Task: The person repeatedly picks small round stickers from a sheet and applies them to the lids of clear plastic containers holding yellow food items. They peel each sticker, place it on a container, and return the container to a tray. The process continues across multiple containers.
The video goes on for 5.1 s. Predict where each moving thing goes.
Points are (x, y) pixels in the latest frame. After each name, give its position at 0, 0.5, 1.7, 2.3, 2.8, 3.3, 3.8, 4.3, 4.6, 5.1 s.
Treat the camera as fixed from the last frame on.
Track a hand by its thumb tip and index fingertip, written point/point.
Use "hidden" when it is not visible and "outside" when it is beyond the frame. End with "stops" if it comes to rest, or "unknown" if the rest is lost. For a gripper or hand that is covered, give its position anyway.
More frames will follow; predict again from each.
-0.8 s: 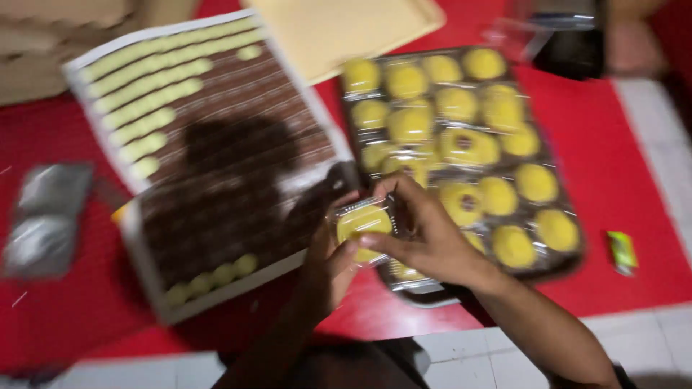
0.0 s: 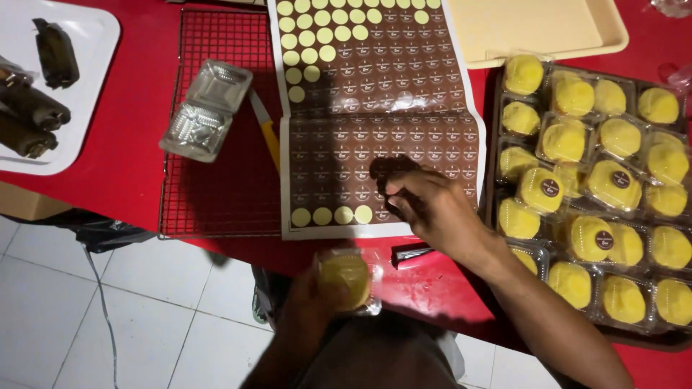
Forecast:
clear plastic container with yellow pastry: (346, 282) (384, 257) (392, 266) (369, 261) (397, 275) (403, 269) (388, 232) (412, 219) stops
small round brown sticker: hidden hidden (415, 220) (418, 196) (423, 221) (437, 229) (455, 220) (429, 229) stops
left hand: (350, 291)/(349, 265) (384, 266)/(389, 219) (397, 289)/(406, 247) (370, 274)/(362, 242) (399, 297)/(408, 232) (413, 289)/(420, 235) (395, 242)/(397, 205) (404, 213)/(414, 196) (408, 211)/(418, 193) (406, 210)/(411, 192)
right hand: (398, 200)/(387, 194) (406, 242)/(397, 222) (410, 223)/(419, 222) (437, 205)/(444, 217) (432, 249)/(439, 258) (439, 238)/(467, 242) (470, 224)/(502, 224) (442, 228)/(471, 229) (438, 225)/(465, 226) (429, 224)/(455, 227)

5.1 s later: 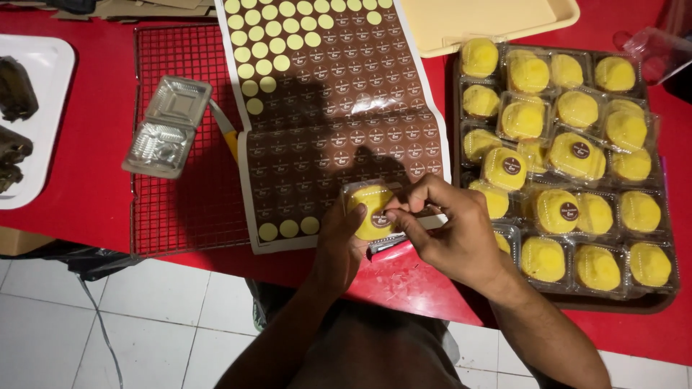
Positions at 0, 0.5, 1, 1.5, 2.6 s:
clear plastic container with yellow pastry: (371, 212) (371, 212) (373, 214) (382, 218) (657, 188)
small round brown sticker: (381, 218) (380, 219) (376, 219) (384, 224) (664, 185)
left hand: (367, 205)/(372, 187) (368, 204)/(376, 187) (370, 196)/(377, 179) (395, 235)/(388, 205) (435, 234)/(436, 208)
right hand: (385, 217)/(408, 217) (386, 212)/(404, 218) (398, 202)/(417, 195) (384, 215)/(405, 176) (648, 217)/(688, 174)

